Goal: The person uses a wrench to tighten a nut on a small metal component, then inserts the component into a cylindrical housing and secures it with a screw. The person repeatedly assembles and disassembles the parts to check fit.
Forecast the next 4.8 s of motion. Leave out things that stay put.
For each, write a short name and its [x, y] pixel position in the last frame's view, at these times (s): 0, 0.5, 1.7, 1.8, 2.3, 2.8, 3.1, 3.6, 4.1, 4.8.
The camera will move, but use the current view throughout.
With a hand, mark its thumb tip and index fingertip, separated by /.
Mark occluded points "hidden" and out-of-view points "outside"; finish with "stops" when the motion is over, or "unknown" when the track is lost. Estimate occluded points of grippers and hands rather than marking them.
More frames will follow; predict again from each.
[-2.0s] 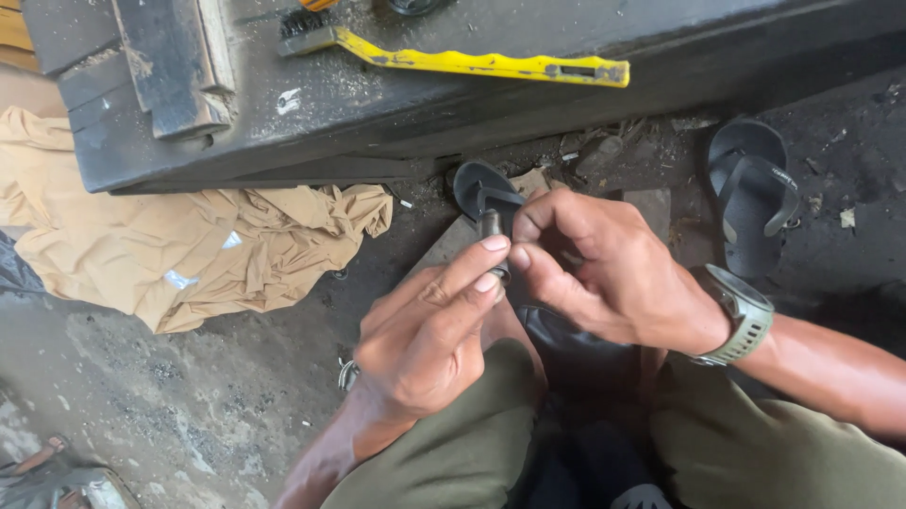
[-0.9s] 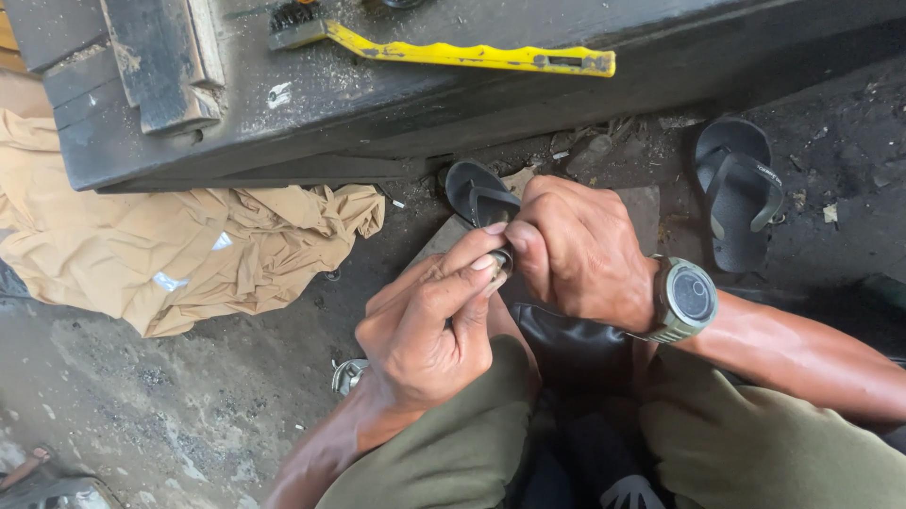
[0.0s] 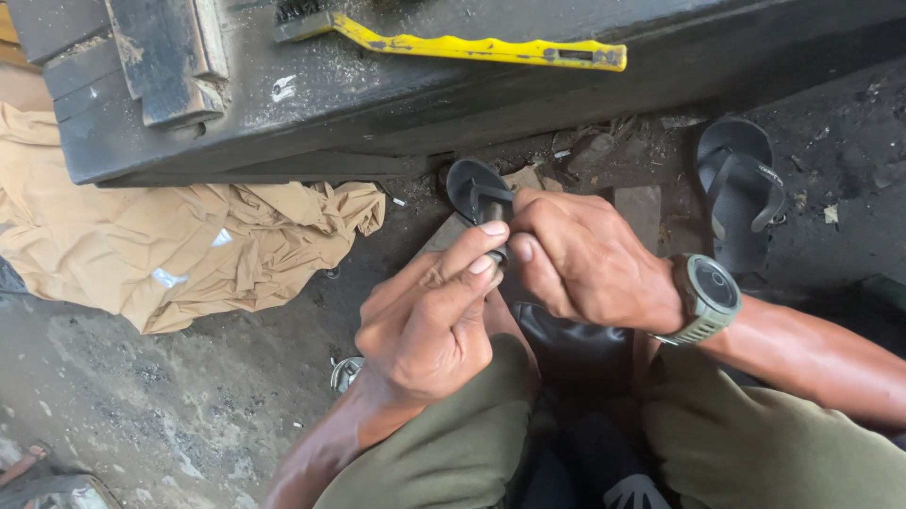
metal cylindrical torch nozzle with side screw: [494, 229] [486, 218] [489, 231] [490, 231] [504, 258] [533, 249] [523, 238] [539, 249] [732, 160] [717, 95]
torch valve body with orange knob: outside outside outside outside outside outside outside outside outside [459, 158]
left hand: [482, 276]/[485, 266] [484, 272]/[497, 268] [474, 271]/[489, 275] [474, 272]/[489, 276] [462, 276]/[452, 267] [462, 261]/[453, 249] [462, 236]/[469, 217] [477, 224]/[501, 212] [404, 17]/outside [492, 187]/[498, 126]
right hand: [521, 246]/[535, 251] [518, 220]/[556, 266] [515, 256]/[534, 263] [516, 254]/[531, 264] [530, 312]/[546, 220] [536, 283]/[539, 213] [535, 280]/[558, 212] [544, 285]/[567, 231] [749, 192]/[813, 99] [730, 143]/[769, 43]

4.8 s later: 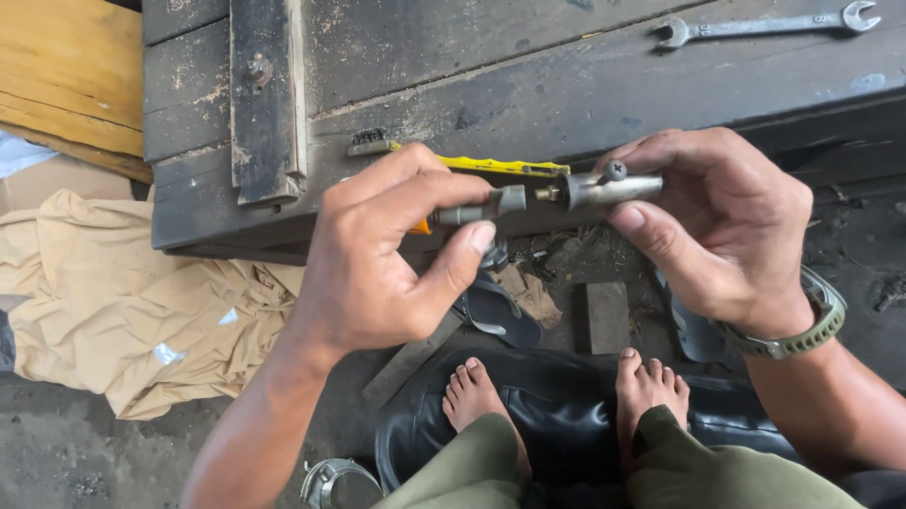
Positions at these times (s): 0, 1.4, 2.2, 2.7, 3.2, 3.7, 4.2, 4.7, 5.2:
metal cylindrical torch nozzle with side screw: [610, 188] [609, 229] [588, 241] [583, 250] [578, 266] [567, 259] [567, 265] [553, 280] [550, 271]
torch valve body with orange knob: [463, 213] [492, 246] [485, 253] [481, 264] [478, 274] [470, 272] [474, 274] [486, 283] [475, 283]
left hand: [482, 227]/[486, 197] [504, 255]/[504, 238] [498, 264]/[496, 252] [495, 273]/[493, 266] [491, 283]/[489, 276] [482, 281]/[479, 281] [485, 284]/[484, 276] [493, 288]/[492, 279] [482, 290]/[482, 278]
right hand: [621, 214]/[632, 162] [615, 257]/[613, 191] [613, 257]/[596, 220] [595, 277]/[584, 219] [588, 295]/[586, 228] [575, 281]/[572, 237] [565, 292]/[561, 245] [555, 264]/[572, 275] [545, 287]/[531, 269]

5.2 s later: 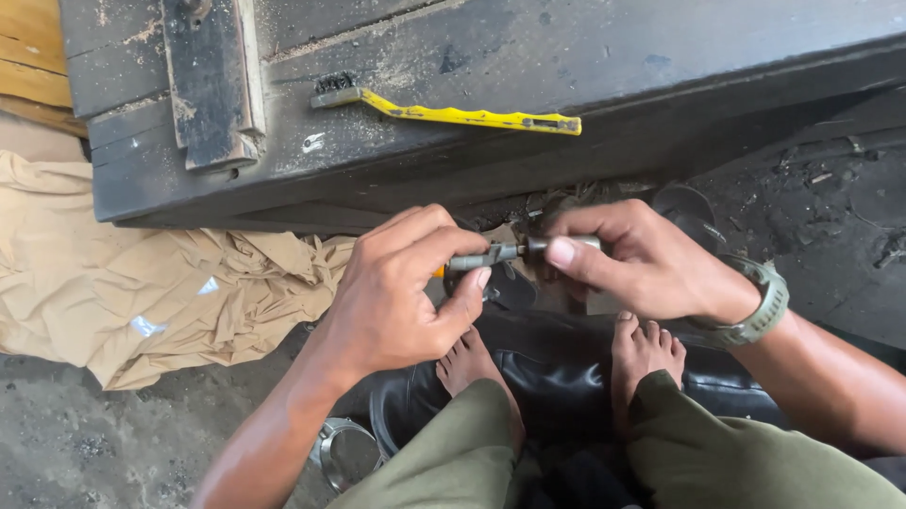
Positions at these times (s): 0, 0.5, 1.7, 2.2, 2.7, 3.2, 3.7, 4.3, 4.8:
metal cylindrical torch nozzle with side screw: [555, 246] [557, 250] [559, 251] [564, 255] [543, 225] [518, 204] [520, 186] [526, 199] [522, 219]
torch valve body with orange knob: [471, 262] [470, 268] [475, 266] [494, 269] [456, 279] [442, 272] [488, 255] [505, 264] [502, 281]
silver open-end wrench: hidden hidden hidden hidden hidden [762, 121] [548, 237] [544, 237] [542, 245]
left hand: [479, 269]/[479, 255] [482, 275]/[480, 262] [488, 278]/[484, 266] [487, 270]/[484, 263] [474, 288]/[479, 263] [471, 267]/[480, 270] [489, 257]/[507, 262] [509, 274]/[533, 282] [526, 303]/[521, 301]
right hand: [550, 265]/[533, 242] [546, 286]/[543, 204] [541, 279]/[547, 232] [548, 273]/[556, 276] unknown

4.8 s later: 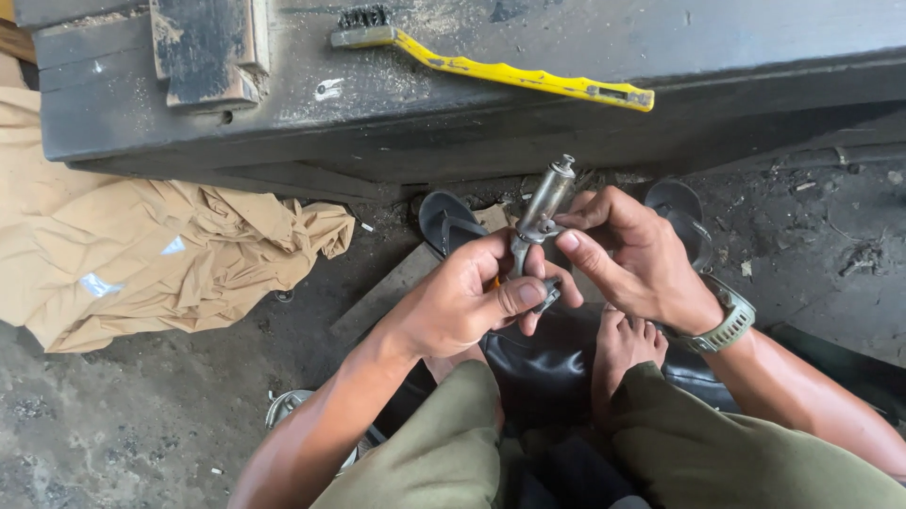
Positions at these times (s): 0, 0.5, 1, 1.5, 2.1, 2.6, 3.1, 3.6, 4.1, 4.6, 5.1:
metal cylindrical torch nozzle with side screw: [546, 199] [539, 208] [523, 192] [527, 206] [526, 205] [535, 214] [533, 209] [533, 215] [499, 201] [541, 222] [565, 242]
torch valve body with orange knob: [518, 264] [507, 267] [493, 251] [499, 259] [501, 243] [503, 245] [504, 246] [506, 247] [481, 247] [499, 259] [501, 272]
silver open-end wrench: [558, 229] [549, 236] [528, 232] [528, 242] [522, 241] [524, 246] [525, 242] [526, 247] [532, 248] hidden hidden
left hand: [545, 291]/[535, 287] [551, 275]/[524, 269] [534, 253]/[508, 253] [537, 265]/[510, 263] [512, 258]/[495, 250] [502, 257]/[494, 245] [509, 247]/[499, 249] [505, 248]/[492, 248] [508, 254]/[486, 251] [515, 265]/[512, 259] [513, 287]/[506, 260]
right hand: [566, 241]/[585, 237] [558, 241]/[571, 239] [551, 238]/[559, 237] [543, 247]/[551, 254] [537, 243]/[542, 252] [537, 252]/[550, 262] [540, 247]/[552, 263] [538, 250]/[551, 264] [553, 259]/[549, 248] unknown

